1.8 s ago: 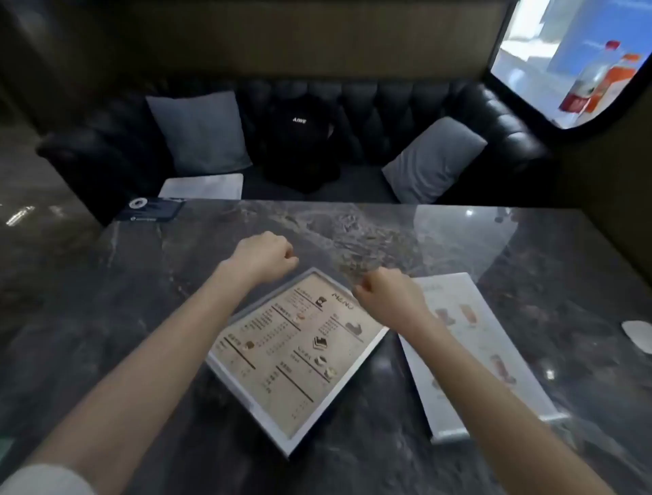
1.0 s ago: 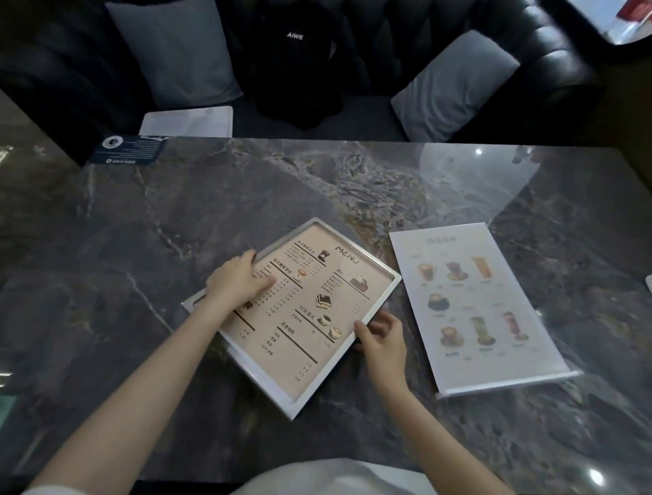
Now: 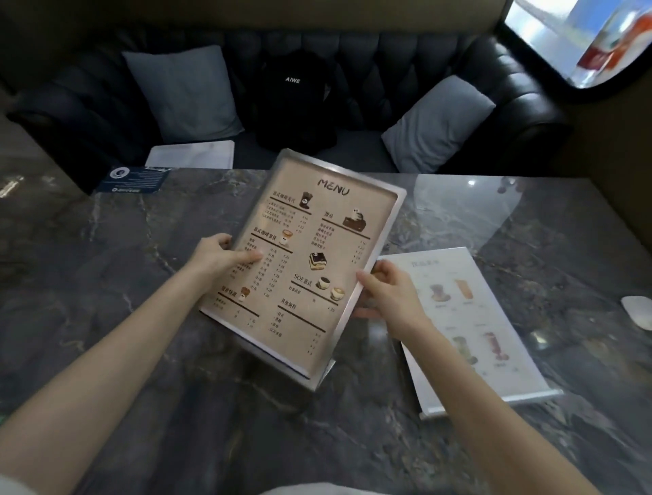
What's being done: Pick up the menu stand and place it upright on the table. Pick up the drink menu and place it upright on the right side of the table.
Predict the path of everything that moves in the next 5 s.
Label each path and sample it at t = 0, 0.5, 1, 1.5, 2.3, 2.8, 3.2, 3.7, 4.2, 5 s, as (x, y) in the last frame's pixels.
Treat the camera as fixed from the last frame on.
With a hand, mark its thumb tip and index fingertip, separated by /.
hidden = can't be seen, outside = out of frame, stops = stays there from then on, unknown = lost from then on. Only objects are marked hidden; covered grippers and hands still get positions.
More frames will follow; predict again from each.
metal-framed brown menu stand: (303, 263) (324, 241) (321, 252) (311, 264) stops
white acrylic drink menu: (466, 327) (466, 327) (466, 327) (466, 327) (466, 327) (466, 327) (461, 324) (498, 303) outside outside
left hand: (266, 256)/(236, 240) (284, 248)/(269, 241) (279, 259)/(268, 247) (271, 273)/(262, 257) (304, 280)/(307, 288) (446, 350)/(404, 315) (442, 366)/(405, 351) (464, 350)/(425, 327) (585, 283)/(542, 251) outside
right hand: (357, 270)/(358, 273) (377, 269)/(375, 265) (368, 288)/(367, 282) (357, 304)/(358, 300) (417, 301)/(417, 298) (523, 357)/(519, 319) (522, 371)/(518, 346) (550, 368)/(547, 345) outside outside

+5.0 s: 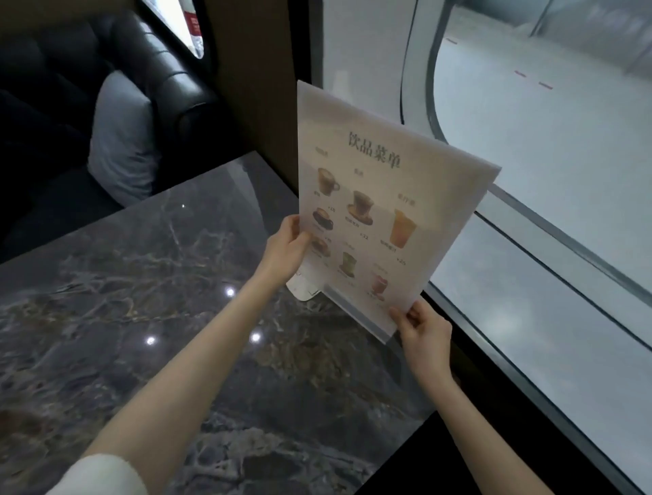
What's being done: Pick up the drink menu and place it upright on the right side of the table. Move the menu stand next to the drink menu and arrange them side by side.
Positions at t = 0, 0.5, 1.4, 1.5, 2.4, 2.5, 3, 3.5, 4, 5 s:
white acrylic drink menu: (367, 219) (370, 234) (370, 233) (372, 232) (381, 237) stops
left hand: (307, 228)/(303, 213) (334, 223)/(326, 215) (338, 243)/(328, 225) (330, 255)/(318, 240) (50, 461)/(37, 432) outside outside outside outside outside
right hand: (391, 307)/(390, 289) (400, 309)/(398, 305) (392, 316)/(396, 307) (389, 323)/(403, 309) (112, 441)/(114, 381) (46, 478)/(48, 412) outside outside outside outside

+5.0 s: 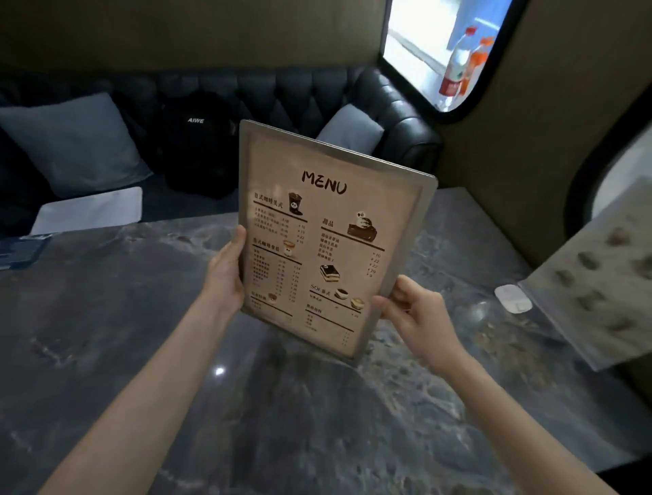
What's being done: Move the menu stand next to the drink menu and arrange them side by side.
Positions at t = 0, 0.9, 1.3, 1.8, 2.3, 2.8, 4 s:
metal-framed brown menu stand: (319, 245) (528, 173) (524, 188) (518, 197) (522, 201) (523, 204) (539, 201)
left hand: (246, 226)/(263, 235) (471, 150)/(481, 159) (476, 167)/(488, 174) (479, 176)/(484, 185) (480, 179)/(485, 188) (489, 188)/(473, 193) (492, 241)/(491, 249)
right hand: (376, 299)/(373, 288) (566, 224)/(566, 219) (546, 235)/(546, 232) (531, 244)/(532, 243) (533, 247)/(533, 245) (539, 243)/(537, 244) (600, 170)/(596, 179)

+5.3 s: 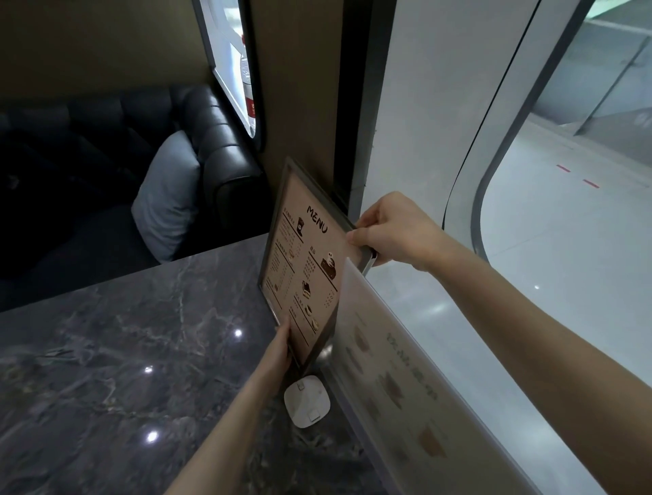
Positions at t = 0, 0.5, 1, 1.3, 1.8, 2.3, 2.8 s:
white acrylic drink menu: (402, 398) (402, 398) (402, 398) (402, 398) (402, 395) (400, 376) (399, 374)
left hand: (293, 315)/(304, 319) (292, 311)/(289, 320) (304, 323)/(312, 332) (321, 372)/(332, 382) (373, 451)/(354, 400) (358, 471)/(339, 413) (350, 467)/(335, 413)
right hand: (342, 234)/(348, 242) (344, 232)/(350, 241) (349, 231)/(353, 244) (377, 245)/(378, 249) (385, 308)/(385, 310) (414, 296)/(412, 308) (414, 293)/(411, 305)

